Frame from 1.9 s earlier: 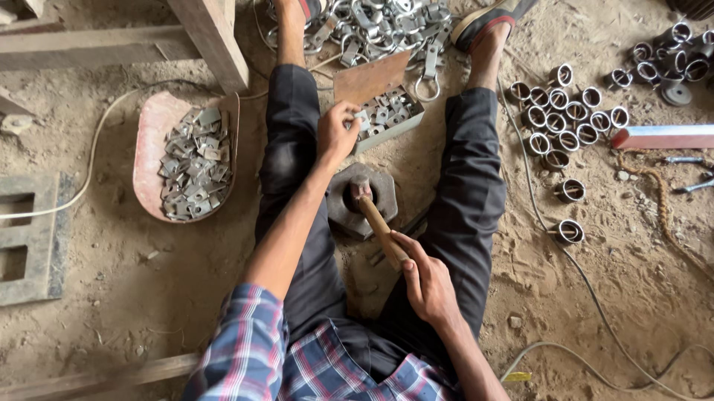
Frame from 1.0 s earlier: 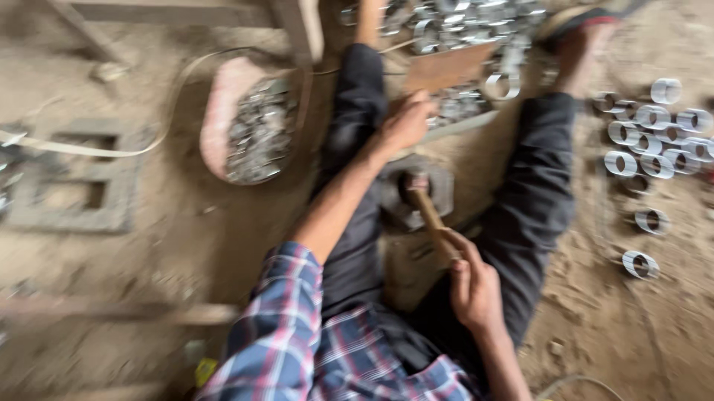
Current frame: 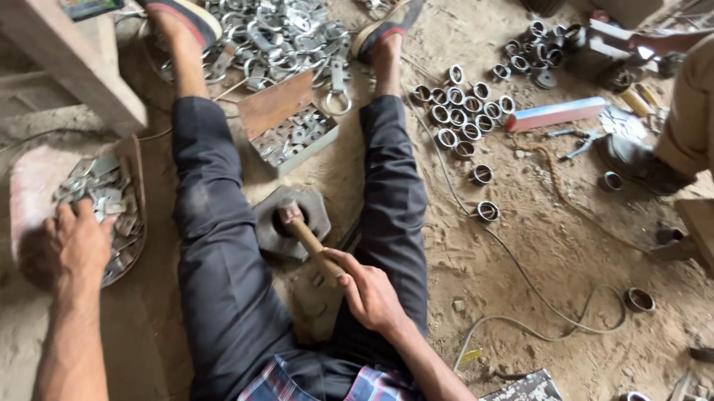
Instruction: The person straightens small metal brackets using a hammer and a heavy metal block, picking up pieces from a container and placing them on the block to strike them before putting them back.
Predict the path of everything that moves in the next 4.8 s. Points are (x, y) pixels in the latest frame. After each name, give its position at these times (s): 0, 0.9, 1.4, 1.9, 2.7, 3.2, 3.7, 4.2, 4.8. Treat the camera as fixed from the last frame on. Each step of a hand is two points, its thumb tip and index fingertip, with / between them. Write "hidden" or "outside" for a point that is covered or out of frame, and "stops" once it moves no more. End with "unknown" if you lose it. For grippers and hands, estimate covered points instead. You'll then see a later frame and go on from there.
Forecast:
wooden-handled hammer: (310, 242) (320, 238) (322, 240) (322, 240) (325, 240) (326, 240) (315, 245) (311, 259) (318, 264)
handful of metal brackets: hidden (73, 219) (89, 223) (89, 218) hidden hidden hidden (15, 259) (0, 254)
left hand: (118, 220)/(92, 213) (117, 173)/(107, 170) (207, 11)/(202, 2) (204, 6)/outside (204, 7)/outside (205, 12)/outside (185, 105)/(178, 85) outside outside
right hand: (338, 275)/(329, 248) (338, 276)/(329, 249) (339, 277)/(329, 248) (340, 275)/(330, 246) (340, 276)/(331, 248) (341, 277)/(332, 249) (337, 281)/(324, 254) (350, 274)/(332, 251) (354, 281)/(337, 256)

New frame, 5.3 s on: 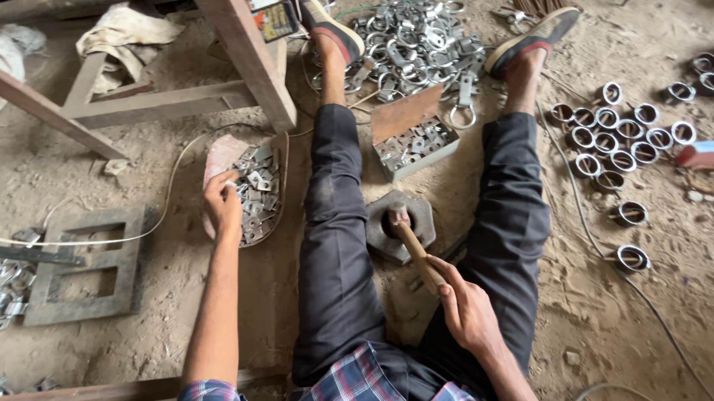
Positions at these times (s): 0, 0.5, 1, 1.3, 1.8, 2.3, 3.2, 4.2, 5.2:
handful of metal brackets: (232, 185) (216, 190) (364, 195) (370, 206) (366, 208) (369, 208) (374, 208) (376, 209) (378, 213)
small metal bracket: hidden hidden hidden (380, 195) (376, 198) (380, 198) (382, 198) (382, 203) (392, 209)
left hand: (229, 187)/(233, 174) (216, 190)/(215, 179) (370, 194)/(372, 183) (382, 203)/(383, 184) (379, 205)/(378, 188) (368, 223)/(379, 188) (369, 208)/(378, 188) (367, 200)/(378, 200) (391, 209)/(389, 202)
right hand: (440, 282)/(432, 254) (437, 284)/(429, 255) (418, 291)/(420, 259) (414, 305)/(448, 243) (446, 313)/(447, 248) (447, 306)/(451, 248) (429, 287)/(428, 256) (431, 293)/(431, 260) (432, 294)/(434, 260)

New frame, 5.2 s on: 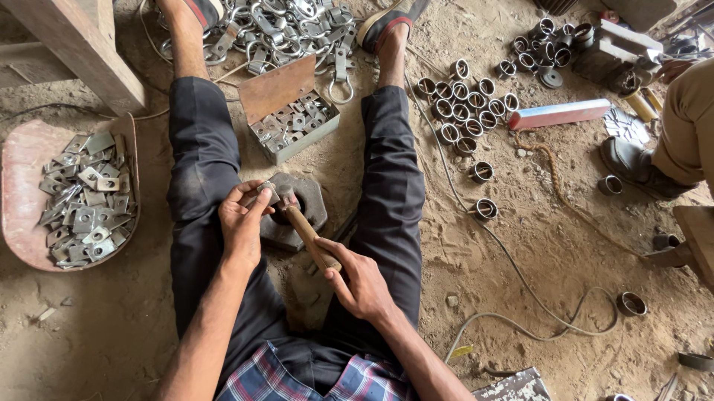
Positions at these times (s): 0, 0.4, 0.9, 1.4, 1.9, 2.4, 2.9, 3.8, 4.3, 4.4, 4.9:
wooden-handled hammer: (307, 233) (309, 233) (291, 225) (291, 221) (293, 216) (307, 197) (272, 166) (270, 198) (273, 151) (259, 184) (262, 191)
handful of metal brackets: (252, 197) (256, 202) (209, 163) (226, 172) (212, 168) (198, 165) (184, 162) (195, 160) (201, 158) (202, 160) (205, 164)
small metal bracket: (267, 190) (269, 190) (224, 161) (241, 172) (252, 180) (265, 174) (241, 180) stops
left hand: (267, 190)/(263, 183) (276, 198)/(265, 177) (243, 172)/(222, 144) (258, 185)/(240, 157) (259, 190)/(252, 169) (277, 188)/(253, 148) (192, 172)/(176, 144) (249, 181)/(238, 139) (210, 175)/(185, 133) (209, 177)/(184, 133) (211, 179)/(193, 142)
right hand: (324, 271)/(320, 236) (325, 271)/(321, 236) (305, 231)/(320, 226) (300, 249)/(293, 204) (300, 236)/(299, 202) (312, 224)/(319, 189) (290, 199)/(287, 160) (288, 217)/(281, 182) (289, 185)/(290, 145) (281, 203)/(273, 164) (282, 205)/(275, 173)

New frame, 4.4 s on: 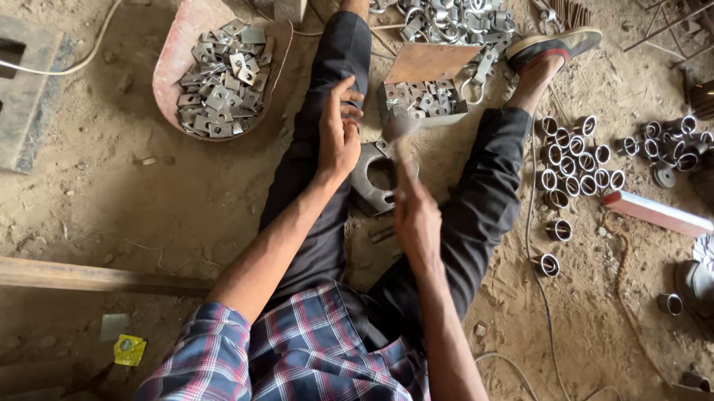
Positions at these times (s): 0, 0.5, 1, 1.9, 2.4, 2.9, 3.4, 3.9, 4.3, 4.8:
wooden-handled hammer: (405, 162) (405, 169) (442, 149) (444, 147) (398, 164) (415, 173) (418, 219) (408, 199) (394, 200) (392, 196)
handful of metal brackets: (350, 109) (350, 114) (349, 111) (349, 114) (344, 117) (354, 122) (388, 152) (380, 140) (373, 142) (362, 137)
left hand: (345, 127)/(353, 78) (345, 130)/(355, 90) (346, 124)/(354, 89) (343, 125)/(358, 103) (341, 126)/(354, 102) (348, 134)/(367, 107) (388, 159)/(390, 148) (380, 145)/(383, 137) (377, 141)/(375, 138) (365, 120)/(365, 130)
right hand: (402, 186)/(419, 149) (402, 188)/(416, 157) (425, 175)/(446, 145) (432, 178)/(455, 147) (394, 195)/(401, 155) (405, 199)/(427, 163) (405, 249)/(424, 215) (396, 231)/(415, 189) (383, 227)/(399, 190) (382, 219)/(400, 182)

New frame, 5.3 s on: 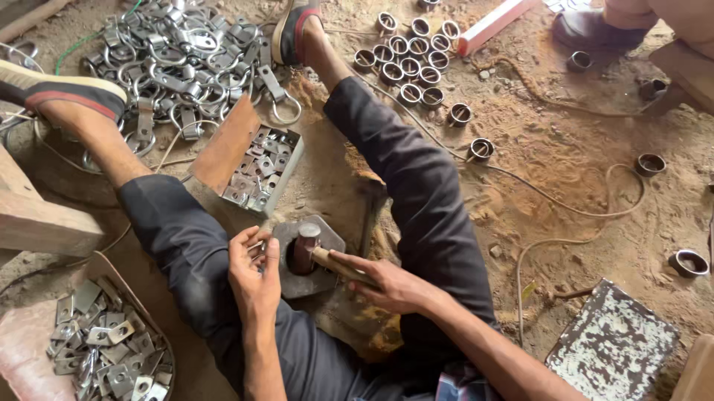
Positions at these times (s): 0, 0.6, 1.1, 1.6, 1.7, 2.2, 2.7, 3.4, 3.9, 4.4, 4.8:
wooden-handled hammer: (336, 263) (336, 268) (335, 270) (335, 269) (335, 269) (334, 268) (332, 266) (364, 249) (361, 245) (341, 246) (337, 245)
left hand: (274, 242)/(258, 231) (276, 243)/(266, 235) (275, 245)/(272, 239) (281, 249)/(267, 237) (284, 251)/(264, 236) (287, 251)/(268, 237) (285, 245)/(261, 231) (312, 244)/(306, 206) (304, 243)/(295, 206) (240, 255)/(244, 232) (251, 249)/(258, 229)
right hand: (352, 288)/(331, 249) (352, 294)/(331, 252) (350, 296)/(329, 254) (350, 297)/(329, 255) (350, 296)/(329, 255) (345, 294)/(326, 251) (348, 293)/(329, 257) (373, 281)/(369, 241) (371, 277)/(366, 238) (357, 266)/(334, 236) (353, 273)/(333, 237)

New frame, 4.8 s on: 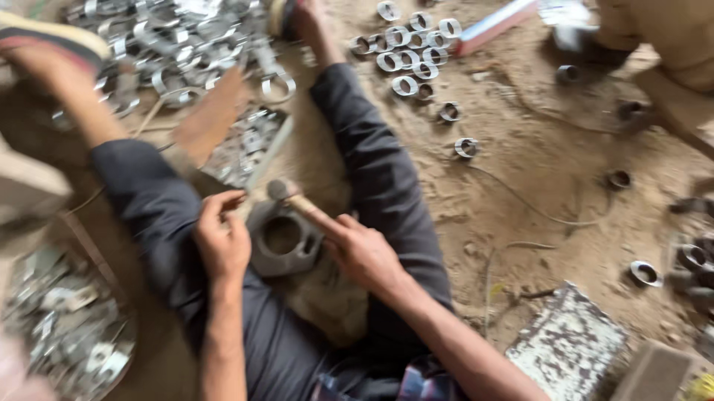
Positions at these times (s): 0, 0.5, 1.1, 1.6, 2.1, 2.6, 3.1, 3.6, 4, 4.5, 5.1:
wooden-handled hammer: (315, 216) (303, 218) (303, 217) (296, 226) (297, 229) (302, 228) (303, 223) (300, 224) stops
left hand: (229, 212)/(238, 193) (264, 225)/(255, 196) (267, 215)/(259, 198) (268, 224)/(241, 178) (273, 225)/(254, 187) (274, 222)/(250, 193) (269, 221)/(248, 191) stops
right hand: (328, 245)/(311, 207) (320, 251)/(300, 208) (318, 251)/(297, 206) (310, 255)/(293, 218) (316, 256)/(293, 218) (321, 253)/(297, 215) (321, 250)/(298, 211) (319, 250)/(297, 211) (317, 250)/(296, 210) stops

